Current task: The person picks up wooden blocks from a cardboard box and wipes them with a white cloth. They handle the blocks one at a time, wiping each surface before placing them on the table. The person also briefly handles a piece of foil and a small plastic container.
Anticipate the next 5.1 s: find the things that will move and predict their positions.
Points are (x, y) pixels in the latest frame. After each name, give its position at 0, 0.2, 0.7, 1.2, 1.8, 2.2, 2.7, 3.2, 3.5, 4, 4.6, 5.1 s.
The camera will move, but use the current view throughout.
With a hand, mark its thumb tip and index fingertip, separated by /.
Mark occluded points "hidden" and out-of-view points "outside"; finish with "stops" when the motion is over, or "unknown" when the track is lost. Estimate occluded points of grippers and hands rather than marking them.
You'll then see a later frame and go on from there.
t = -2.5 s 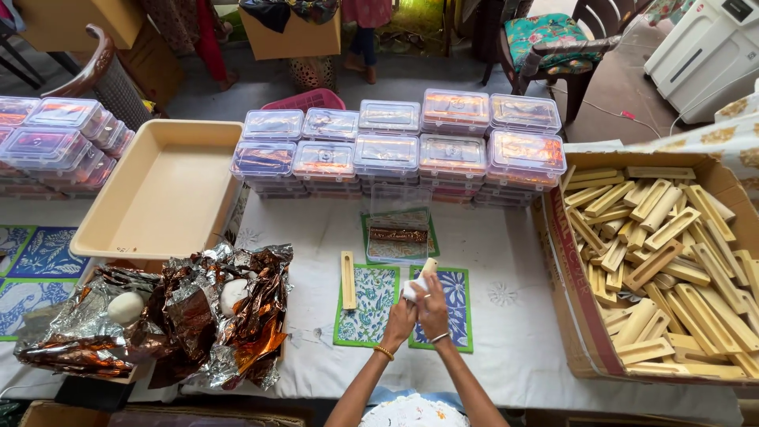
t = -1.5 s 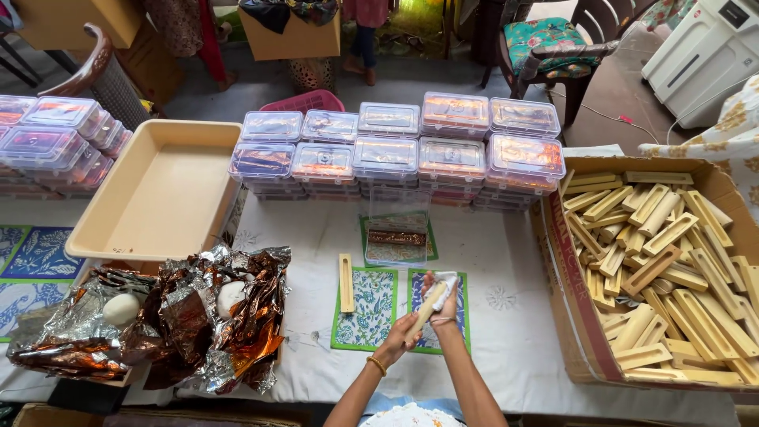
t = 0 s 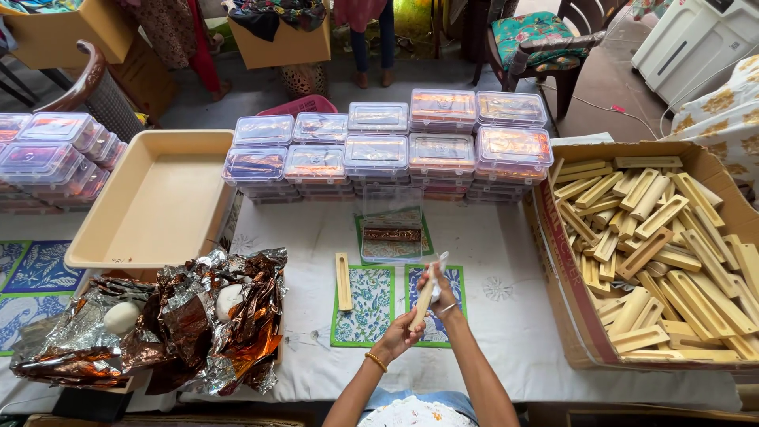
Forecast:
pale slotted wooden block: (423, 302) (424, 294) (345, 276) (354, 282) stops
pale slotted wooden block: (343, 281) (343, 281) (343, 281) (343, 285) (420, 287) (429, 289) (429, 297) (420, 282) (432, 306) (423, 302) (422, 306) (408, 271)
white cloth: (436, 276) (425, 293) (446, 269) (405, 297) (422, 290) (427, 296) (455, 272) (416, 298) (458, 271) (442, 272) (436, 272) (407, 294)
left hand: (414, 306)/(429, 313) (410, 304)/(421, 317) (359, 295)/(373, 297) (349, 301)/(353, 309) (417, 320)/(412, 326) (417, 308)/(421, 332) (414, 310)/(417, 329) (413, 316)/(420, 328) (423, 322)/(425, 340) (417, 318)/(420, 337) (415, 320)/(422, 341) (410, 316)/(401, 323)
right hand: (441, 263)/(427, 266) (414, 287)/(414, 287) (438, 260)/(440, 262) (395, 294)/(400, 291) (415, 278)/(415, 281) (423, 282)/(418, 280) (454, 257)/(448, 262) (404, 288)/(403, 292) (453, 258)/(449, 262) (437, 258)/(434, 262) (426, 263)/(422, 268) (400, 283)/(396, 292)

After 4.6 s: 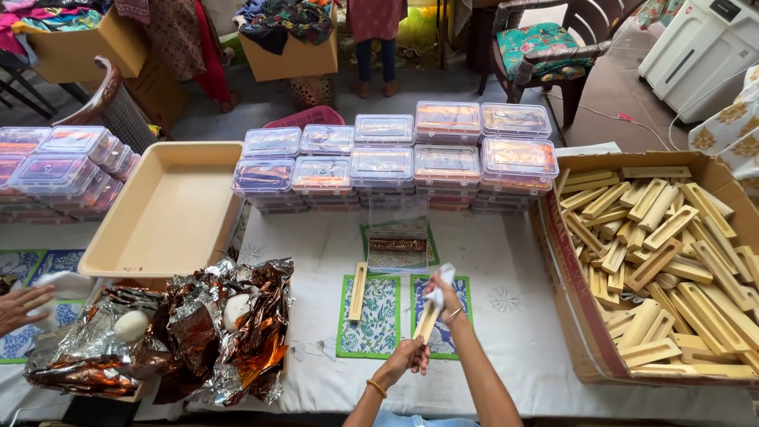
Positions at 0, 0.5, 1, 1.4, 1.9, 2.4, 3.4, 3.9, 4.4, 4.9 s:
pale slotted wooden block: (358, 291) (358, 291) (358, 291) (358, 291) (358, 291) (357, 289) (401, 324) stops
pale slotted wooden block: (428, 319) (415, 284) (417, 334) (421, 335) (421, 330) (433, 333) (417, 315) (405, 318) stops
white cloth: (441, 285) (412, 307) (427, 317) (437, 315) (482, 313) (477, 304) stops
left hand: (420, 333)/(427, 354) (415, 328)/(406, 335) (420, 345)/(402, 330) (427, 348)/(409, 347) (414, 339)/(403, 323) (373, 306)/(349, 287) (395, 331)/(389, 305) (390, 328)/(376, 301) (390, 325)/(381, 305) (331, 304)/(327, 295)
right hand: (431, 276)/(427, 280) (406, 296)/(401, 304) (417, 338)/(426, 340) (427, 310)/(436, 313) (460, 304)/(490, 298) (428, 351)/(440, 337) (427, 325)/(430, 309) (418, 332)/(420, 312) stops

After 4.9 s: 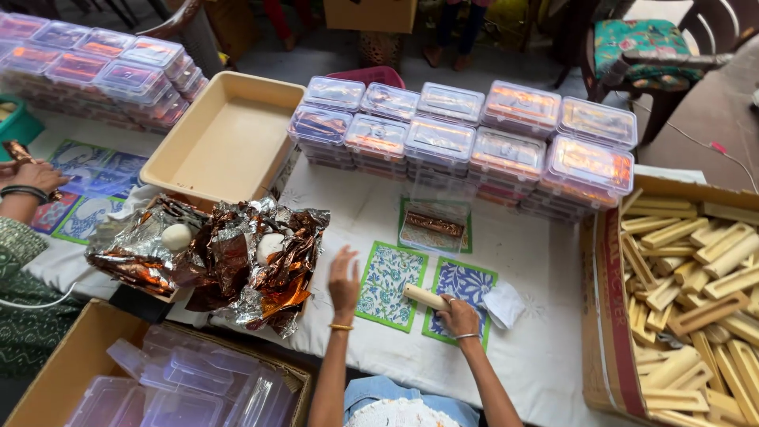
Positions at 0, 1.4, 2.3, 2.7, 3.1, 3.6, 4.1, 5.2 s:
pale slotted wooden block: (426, 300) (480, 269) (467, 275) (457, 285) (450, 279) (435, 264) stops
pale slotted wooden block: (427, 297) (475, 267) (460, 275) (452, 285) (451, 276) (436, 261) stops
copper and silver foil sheet: hidden (413, 255) (423, 271) (424, 291) (418, 294) (427, 298) (427, 312) (421, 298)
left hand: (357, 261)/(355, 252) (404, 250)/(411, 246) (396, 264)/(391, 256) (397, 297)/(412, 295) (409, 333)/(405, 319) (445, 333)/(450, 316) (435, 316)/(440, 292) (429, 266)/(428, 252)
right hand: (437, 312)/(442, 294) (482, 281)/(462, 265) (461, 285)/(462, 278) (453, 296)/(456, 289) (453, 289)/(458, 280) (442, 278)/(446, 261) (438, 280)/(442, 263) (440, 277)/(439, 256)

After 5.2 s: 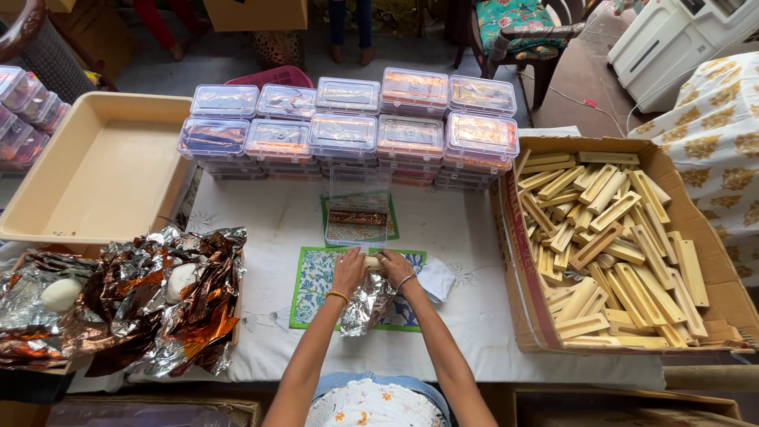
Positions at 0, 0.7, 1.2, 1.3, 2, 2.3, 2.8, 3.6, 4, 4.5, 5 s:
copper and silver foil sheet: (366, 298) (365, 298) (366, 301) (365, 301) (365, 289) (368, 287) (368, 287) (363, 293) (378, 285) (375, 291) (367, 296)
left hand: (368, 264)/(364, 251) (364, 273)/(362, 262) (361, 275)/(363, 251) (362, 278)/(365, 251) (352, 267)/(358, 257) (355, 268)/(358, 261) (356, 269)/(357, 267) (364, 276)/(361, 261) stops
right hand: (381, 273)/(375, 253) (378, 271)/(375, 253) (376, 275)/(379, 261) (376, 275)/(380, 264) (383, 272)/(380, 261) (380, 273)/(383, 264) (380, 276)/(386, 267) (383, 281)/(383, 265) (402, 284)/(402, 252) (389, 287)/(384, 281) (380, 278)/(378, 261)

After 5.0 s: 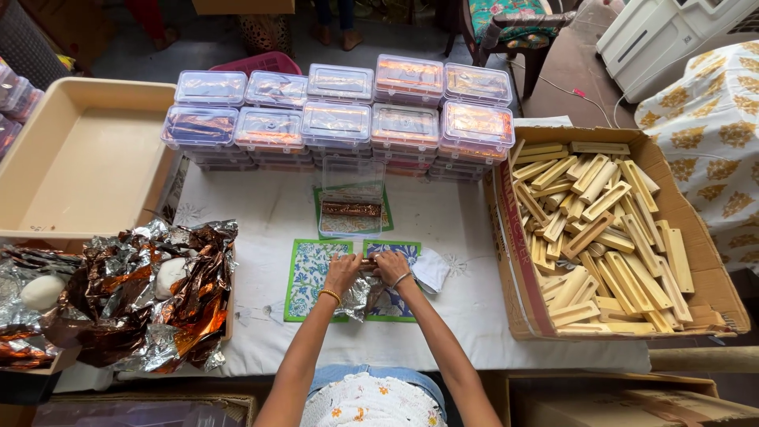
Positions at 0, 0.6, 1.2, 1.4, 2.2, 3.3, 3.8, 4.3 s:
copper and silver foil sheet: (361, 289) (357, 291) (362, 288) (352, 283) (349, 288) (360, 275) (365, 271) (361, 269)
left hand: (353, 265)/(360, 257) (361, 271)/(360, 256) (354, 263)/(359, 257) (369, 290)/(365, 259) (398, 338)/(388, 293) (351, 256)/(354, 258) (352, 260)/(355, 254) (349, 260)/(350, 261)

